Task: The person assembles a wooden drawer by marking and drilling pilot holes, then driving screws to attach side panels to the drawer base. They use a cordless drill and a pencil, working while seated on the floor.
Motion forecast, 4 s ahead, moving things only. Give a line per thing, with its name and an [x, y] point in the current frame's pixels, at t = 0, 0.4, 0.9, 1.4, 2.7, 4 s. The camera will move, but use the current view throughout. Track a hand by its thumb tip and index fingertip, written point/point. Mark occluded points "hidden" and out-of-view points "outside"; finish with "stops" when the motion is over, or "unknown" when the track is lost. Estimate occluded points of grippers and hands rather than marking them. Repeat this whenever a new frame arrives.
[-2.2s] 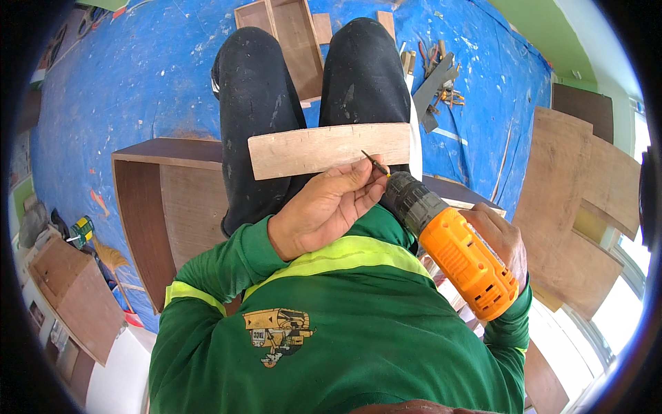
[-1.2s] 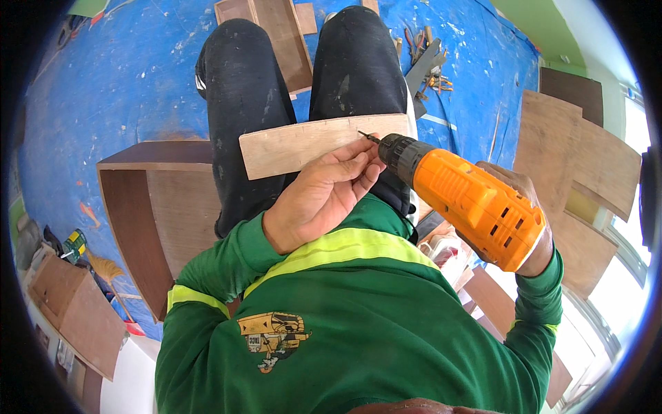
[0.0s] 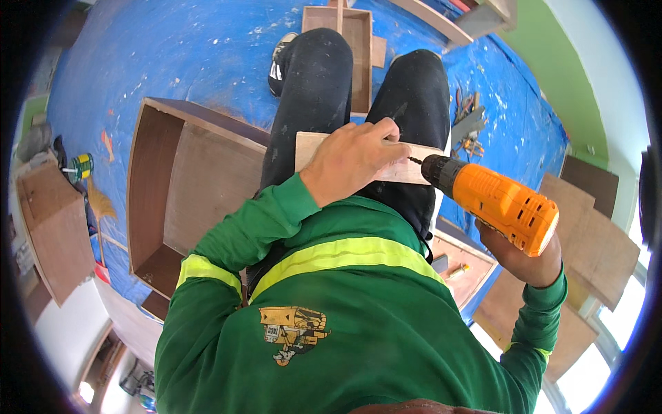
orange cordless drill: [494, 203] [492, 76] [372, 69] [365, 69] stops
long plywood strip: [370, 158] [346, 74] [328, 91] [329, 97] stops
left hand: [393, 163]/[402, 154] [374, 66]/[378, 58] [339, 83]/[339, 81] [332, 87]/[330, 83] [338, 87]/[334, 81] [339, 85]/[335, 80]
right hand: [482, 232]/[482, 208] [489, 124]/[471, 82] [374, 87]/[371, 76] [365, 89]/[363, 77] stops

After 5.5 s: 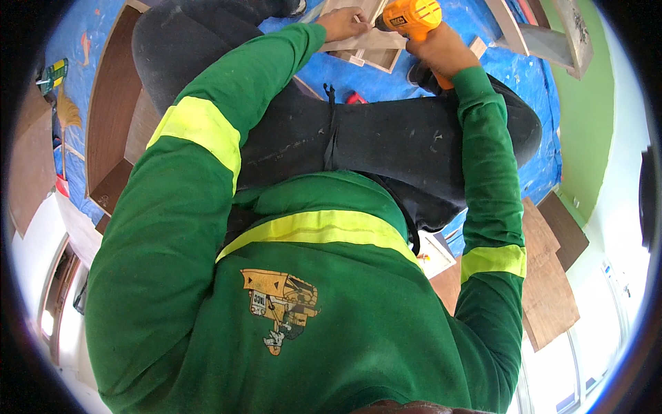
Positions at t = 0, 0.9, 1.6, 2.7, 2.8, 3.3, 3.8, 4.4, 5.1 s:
orange cordless drill: [412, 18] [405, 30] [410, 24] [406, 23] [412, 25] [491, 37] [523, 59] [509, 144] [374, 98]
long plywood strip: [357, 40] [357, 43] [358, 39] [353, 38] [358, 40] [348, 38] [352, 35] outside outside
left hand: [368, 28]/[360, 25] [356, 39]/[350, 31] [355, 35]/[352, 22] [356, 33]/[349, 18] [365, 37]/[356, 22] [352, 32]/[347, 19] [354, 28]/[348, 18] outside outside
right hand: [406, 43]/[415, 36] [406, 42]/[398, 27] [408, 41]/[406, 29] [398, 43]/[405, 33] [404, 45]/[413, 40] [462, 36]/[459, 31] [496, 47]/[493, 42] [486, 140]/[493, 136] [363, 112]/[377, 105]

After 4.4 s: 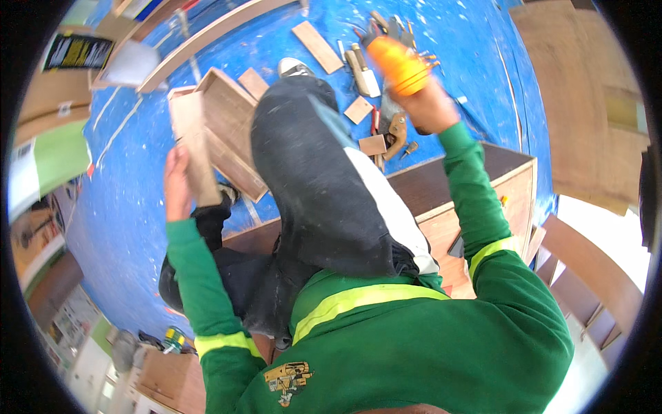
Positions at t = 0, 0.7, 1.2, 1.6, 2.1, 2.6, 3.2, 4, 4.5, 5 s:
orange cordless drill: [396, 64] [335, 152] [333, 170] stops
long plywood strip: [194, 148] [178, 140] [176, 136] [176, 130] [180, 125] [183, 159] [236, 186] [255, 177] stops
small plywood block: [358, 110] [358, 110] [358, 110] [357, 110] [364, 110] [331, 43] [242, 168] hidden hidden hidden
black screw: hidden [153, 131] [148, 127] [148, 122] [153, 114] [156, 152] [220, 175] [246, 162] [252, 161] [251, 168]
left hand: [183, 150]/[186, 143] [160, 138]/[170, 129] [154, 136]/[167, 127] [155, 132]/[168, 121] [159, 126]/[172, 115] [166, 160]/[174, 146] [224, 185]/[225, 172] [247, 173]/[248, 161] [252, 176]/[251, 166] [251, 182]/[243, 171]
right hand: [388, 90]/[388, 75] [345, 168]/[344, 152] [373, 130]/[381, 122] [351, 118]/[373, 106] [367, 114]/[375, 109] [358, 51]/[366, 16] [250, 167]/[248, 158] [266, 169]/[263, 157] [272, 171]/[264, 161] [281, 173]/[268, 162]

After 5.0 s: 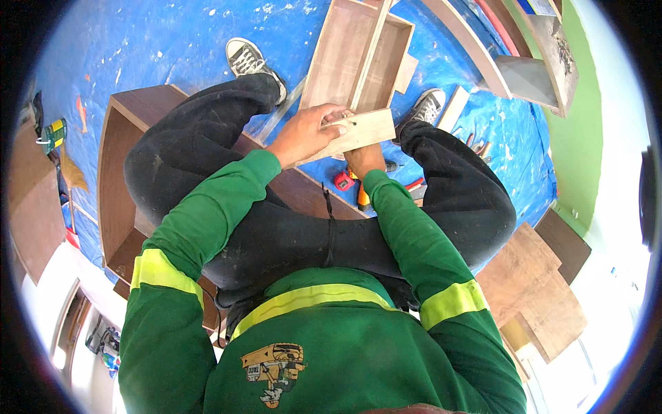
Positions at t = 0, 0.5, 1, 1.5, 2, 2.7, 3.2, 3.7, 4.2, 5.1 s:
left hand: [341, 131]/[340, 113] [343, 133]/[343, 117] [342, 133]/[340, 118] [342, 134]/[339, 121] [343, 138]/[338, 127] [343, 134]/[339, 125] [341, 133]/[338, 124] [341, 133]/[337, 124] [341, 132]/[337, 123] [339, 130]/[341, 115]

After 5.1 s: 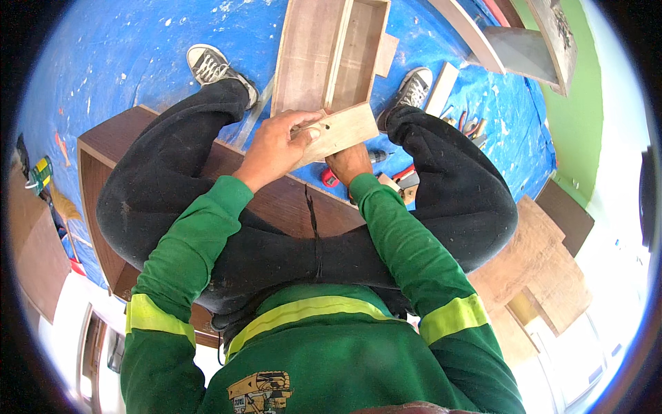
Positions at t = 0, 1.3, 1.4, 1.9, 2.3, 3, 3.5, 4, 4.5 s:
orange cordless drill: hidden [354, 165] [354, 165] [355, 162] [398, 177] [444, 193] [407, 181] [407, 173] [390, 171]
small plywood block: hidden [323, 157] [324, 157] hidden hidden [323, 115] stops
left hand: [314, 133]/[316, 115] [312, 132]/[315, 117] [313, 133]/[317, 117] [314, 136]/[312, 116] [315, 132]/[320, 117] [319, 133]/[311, 122] [320, 134]/[312, 126] [323, 133]/[318, 127] [326, 133]/[324, 125]
right hand: [322, 145]/[324, 118] [335, 188]/[356, 178] [336, 185]/[362, 174] [348, 178]/[368, 170] [385, 194]/[385, 191] [417, 225]/[416, 207] [394, 212]/[396, 184] [391, 201]/[387, 181] [387, 200]/[384, 170]

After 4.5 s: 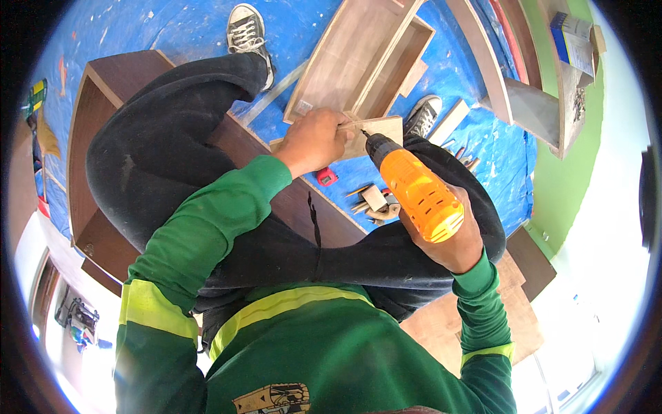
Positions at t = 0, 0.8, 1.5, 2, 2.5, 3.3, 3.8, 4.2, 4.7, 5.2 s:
orange cordless drill: [416, 188] [415, 187] [411, 186] [410, 180] [404, 186] [383, 300] [384, 315] stops
long plywood strip: [344, 138] [344, 139] [345, 141] [345, 140] [342, 139] [455, 189] [539, 240] [518, 165] [485, 131] [475, 125]
small plywood block: [351, 116] [350, 116] [351, 117] [351, 115] [388, 134] [508, 210] [497, 259] [491, 190] [469, 155] [472, 150]
black screw: [363, 131] [363, 131] [363, 131] [362, 129] [364, 132] [453, 167] [560, 230] hidden hidden hidden
left hand: [350, 135]/[348, 127] [348, 136]/[347, 127] [347, 136]/[348, 128] [346, 137]/[348, 128] [350, 134]/[348, 123] [478, 239]/[475, 161] [466, 264]/[568, 208] [484, 221]/[538, 146] [475, 200]/[486, 117] [465, 178]/[460, 93]
right hand: [401, 213]/[406, 186] [401, 210]/[410, 186] [399, 206]/[409, 185] [395, 202]/[407, 182] [402, 201]/[417, 182] [382, 303]/[401, 293] [427, 295]/[492, 283] [463, 169]/[503, 120] [458, 142]/[480, 108] [459, 146]/[482, 113]

